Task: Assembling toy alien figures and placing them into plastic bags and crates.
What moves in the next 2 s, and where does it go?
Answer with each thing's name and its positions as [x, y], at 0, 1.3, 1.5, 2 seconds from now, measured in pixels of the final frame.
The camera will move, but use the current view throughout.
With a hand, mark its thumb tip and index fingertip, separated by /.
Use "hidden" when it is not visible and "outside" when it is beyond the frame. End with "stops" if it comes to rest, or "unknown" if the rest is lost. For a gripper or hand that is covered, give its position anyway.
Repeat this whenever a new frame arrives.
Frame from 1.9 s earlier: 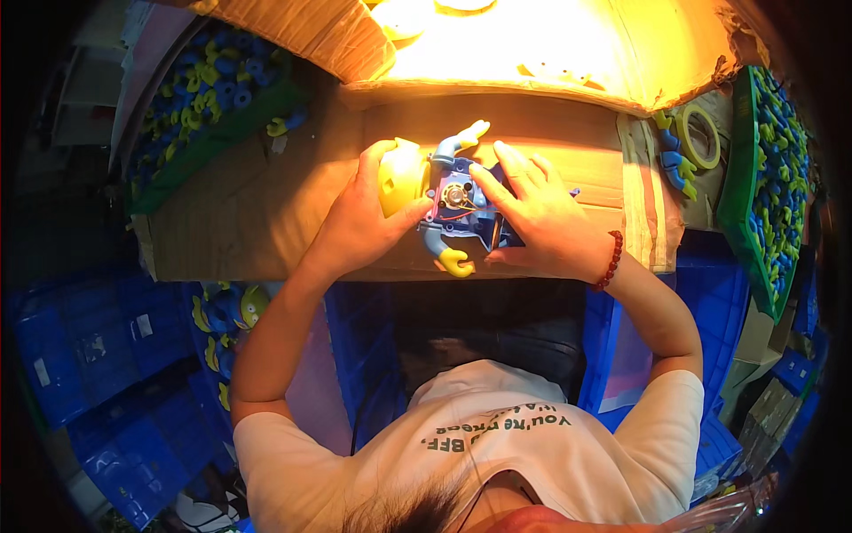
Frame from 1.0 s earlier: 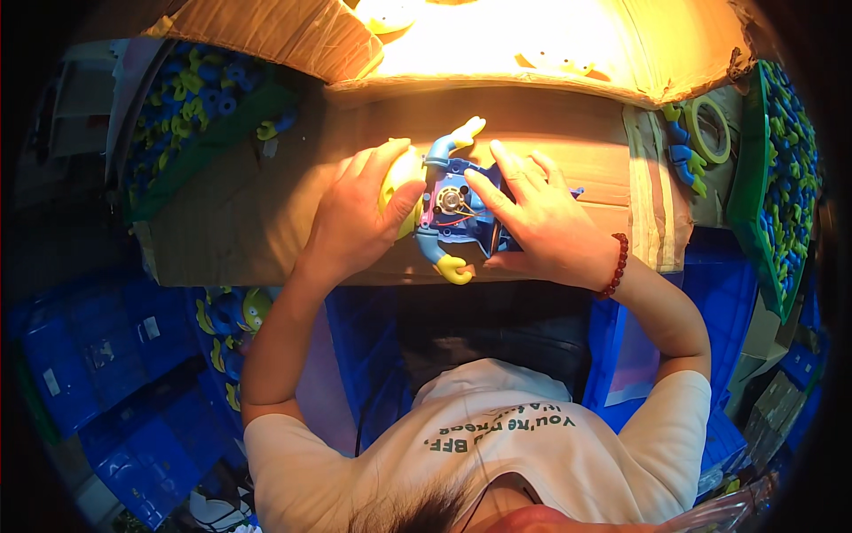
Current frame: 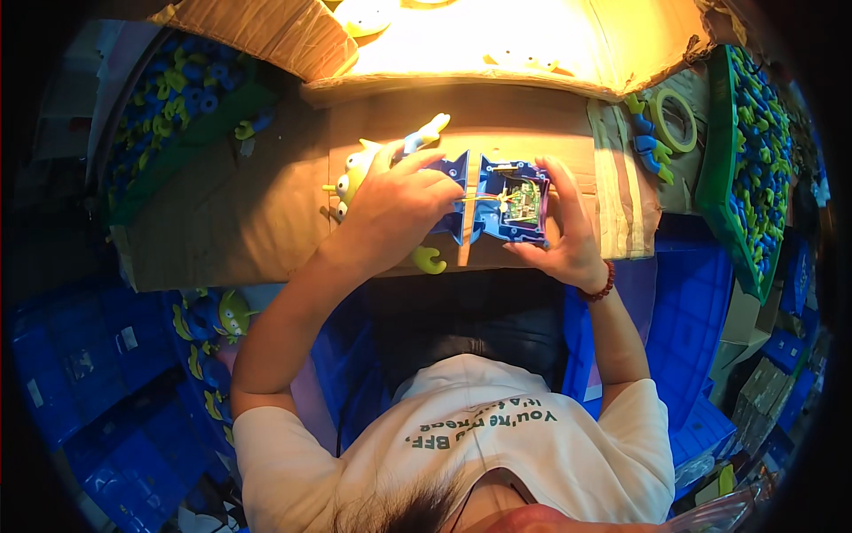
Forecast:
blue and green toy alien figure: [455, 197] [408, 201] [412, 199] [415, 196]
left hand: [444, 209]/[448, 198] [385, 186]/[390, 152] [391, 187]/[392, 151] [423, 231]/[401, 140]
right hand: [509, 250]/[540, 162] [446, 241]/[400, 169] [448, 239]/[404, 169] [437, 235]/[408, 173]

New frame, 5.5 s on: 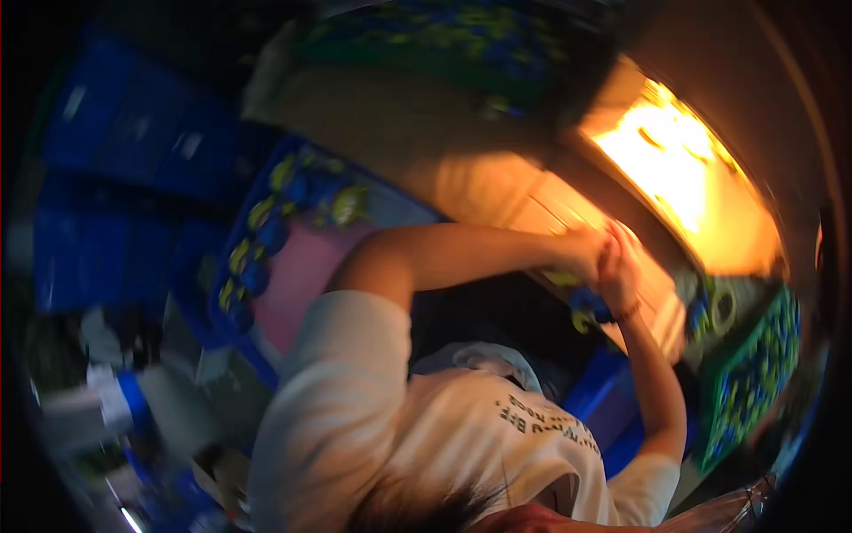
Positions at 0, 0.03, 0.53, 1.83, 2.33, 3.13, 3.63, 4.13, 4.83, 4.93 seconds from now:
blue and green toy alien figure: [588, 293] [585, 295] [605, 269] [341, 273] [307, 248] hidden hidden hidden [312, 254] [312, 254]
pink and white liner sheet: [600, 423] [600, 423] [600, 423] [600, 423] [600, 423] [600, 423] [580, 412] [609, 445] [700, 481] [689, 455]
left hand: [581, 287]/[594, 255] [581, 295]/[593, 265] [593, 288]/[594, 225] [330, 253]/[306, 247] [296, 231]/[279, 249] [550, 255]/[576, 234] [586, 290]/[605, 263] [594, 294]/[623, 286] [593, 414]/[635, 399] [593, 381]/[629, 355]
right hand: [620, 228]/[619, 214] [618, 230]/[616, 215] [640, 257]/[657, 233] [449, 306]/[442, 283] [554, 336]/[546, 322] [621, 450]/[622, 446] [528, 391]/[559, 382] [571, 448]/[568, 446] [618, 446]/[639, 424] [615, 438]/[649, 410]

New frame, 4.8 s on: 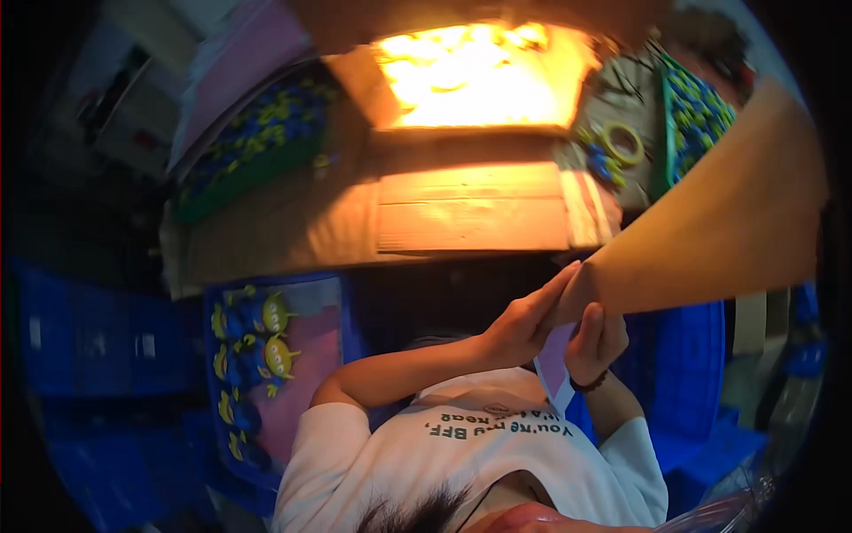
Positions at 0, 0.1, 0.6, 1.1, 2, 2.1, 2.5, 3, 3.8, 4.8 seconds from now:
pink and white liner sheet: [679, 233] [601, 214] [151, 175] [208, 97] hidden hidden hidden hidden [250, 97] [250, 97]
blue toy body shell with wiring: hidden hidden hidden hidden hidden hidden hidden [580, 324] [493, 234] [481, 242]
left hand: [550, 313]/[565, 262] [500, 279]/[496, 228] [169, 241]/[171, 232] [186, 132]/[179, 126] [226, 147]/[222, 138] [221, 153]/[217, 142] [214, 174]/[215, 158] [270, 199]/[260, 175] [464, 243]/[458, 179] [488, 249]/[495, 190]
right hand: [588, 311]/[587, 276] [539, 296]/[537, 240] [578, 259]/[567, 226] [625, 274]/[618, 254] [569, 348]/[570, 344] [558, 334]/[560, 328] [550, 314]/[565, 303] [594, 315]/[616, 295] [515, 240]/[491, 182] [508, 242]/[503, 229]

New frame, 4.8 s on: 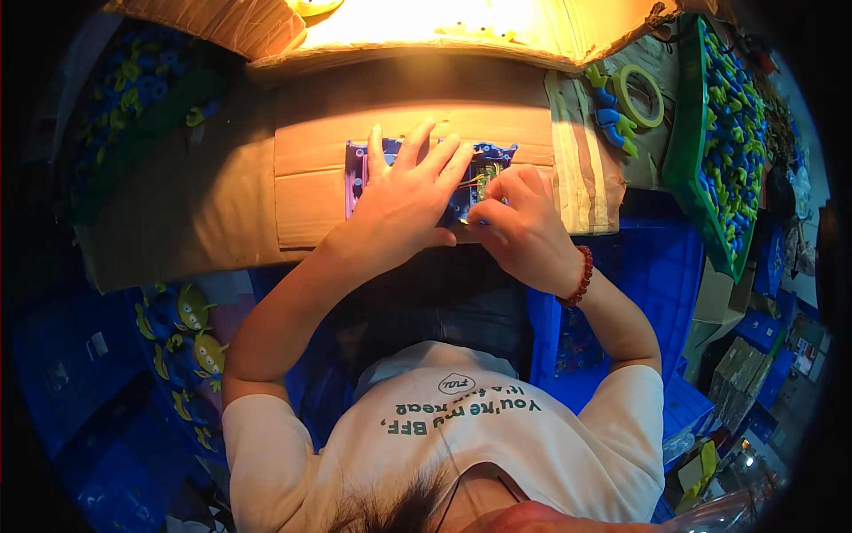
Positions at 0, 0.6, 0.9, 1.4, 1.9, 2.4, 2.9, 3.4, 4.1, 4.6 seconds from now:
blue toy arm with green hand: [202, 113] [202, 113] [202, 113] [202, 113] [202, 113] [202, 113] [202, 113] [212, 110] [330, 272] [383, 235]
blue toy arm with green hand: [600, 88] [600, 88] [600, 88] [600, 88] [600, 88] [600, 88] [600, 88] [604, 95] [379, 118] [361, 134]
small piece of masking tape: hidden [493, 192] [473, 196] [464, 188] stops
left hand: [448, 238]/[469, 151] [446, 199]/[458, 188] [444, 192]/[453, 183] [445, 191]/[447, 185] [444, 190]/[446, 184] [456, 191]/[452, 186] [413, 183]/[423, 161] [207, 130]/[207, 109] [344, 280]/[345, 248] [393, 240]/[410, 235]
right hand: [479, 233]/[476, 218] [502, 197]/[497, 191] [480, 197]/[479, 194] [469, 193]/[474, 183] [480, 198]/[466, 185] [483, 192]/[479, 183] [536, 165]/[533, 153] [612, 136]/[604, 120] [409, 127]/[377, 108] [386, 137]/[356, 127]

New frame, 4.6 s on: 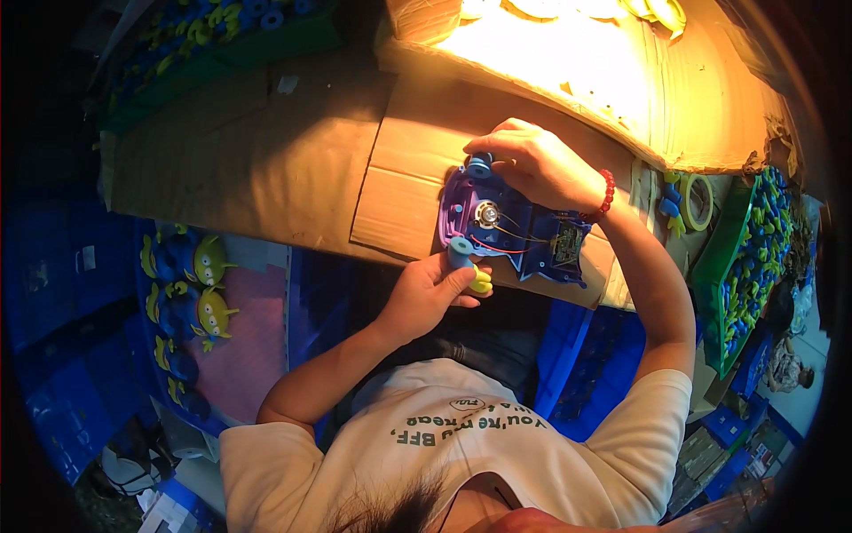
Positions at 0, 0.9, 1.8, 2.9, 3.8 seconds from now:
blue toy body shell with wiring: [513, 229] [511, 228] [531, 231] stops
blue toy arm with green hand: [469, 265] [469, 266] [489, 278] stops
blue toy arm with green hand: [485, 164] [478, 167] [509, 157] stops
green three-eyed alien head: hidden hidden hidden [546, 184] [405, 184]
left hand: [470, 271]/[481, 269] [459, 260]/[471, 262] [417, 257]/[431, 258] [520, 174]/[523, 95] [426, 197]/[405, 147]
right hand: [495, 171]/[471, 151] [503, 175]/[469, 148] [570, 127]/[554, 89] [541, 244]/[517, 99] [514, 252]/[532, 150]

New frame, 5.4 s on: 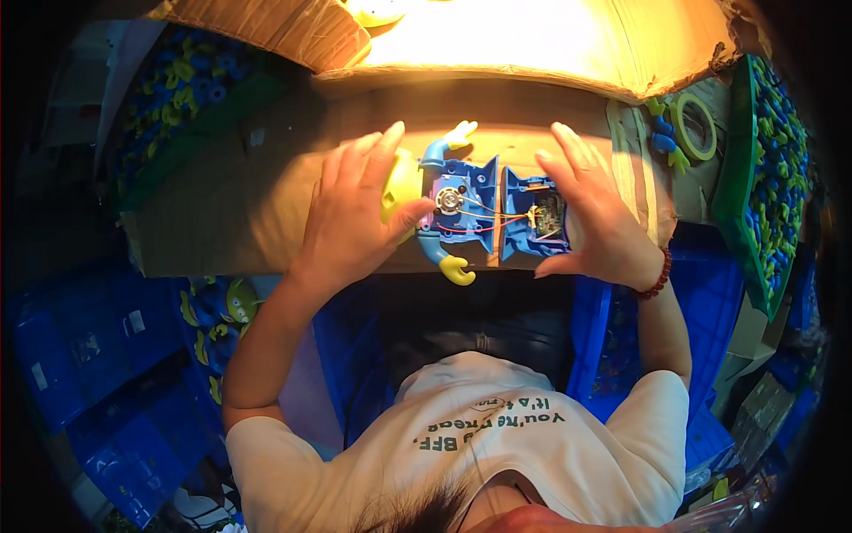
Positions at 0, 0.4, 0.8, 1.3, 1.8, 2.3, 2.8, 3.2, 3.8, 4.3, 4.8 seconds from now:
blue toy body shell with wiring: [490, 209] [515, 214] [526, 205] [496, 205] [451, 212] [445, 212] [450, 207] [460, 206] [454, 199] [470, 193] [464, 201]
blue toy arm with green hand: [445, 260] [445, 260] [445, 260] [445, 260] [454, 263] [453, 262] [459, 262] [467, 263] [463, 266] [460, 251] [467, 260]
blue toy arm with green hand: [447, 143] [447, 143] [447, 143] [447, 143] [451, 141] [453, 142] [455, 138] [464, 140] [461, 142] [459, 128] [467, 140]
green three-eyed alien head: [401, 189] [391, 190] [391, 190] [391, 190] [407, 205] [407, 205] [413, 189] [423, 190] [419, 193] [416, 181] [421, 184]
left hand: [428, 201]/[393, 135] [475, 230]/[487, 170] [483, 212]/[485, 205] [467, 210]/[472, 190] [415, 180]/[422, 151] [418, 181]/[421, 153] [448, 226]/[431, 146] [453, 231]/[438, 147] [454, 238]/[428, 152] [450, 224]/[431, 148] [440, 229]/[437, 153]
right hand: [531, 267]/[521, 164] [546, 253]/[569, 168] [559, 244]/[581, 135] [502, 261]/[499, 153] [492, 243]/[441, 176] [489, 240]/[434, 176] [478, 237]/[437, 175] [475, 234]/[435, 174] [478, 248]/[468, 171] [499, 218]/[469, 128] [471, 246]/[453, 168]

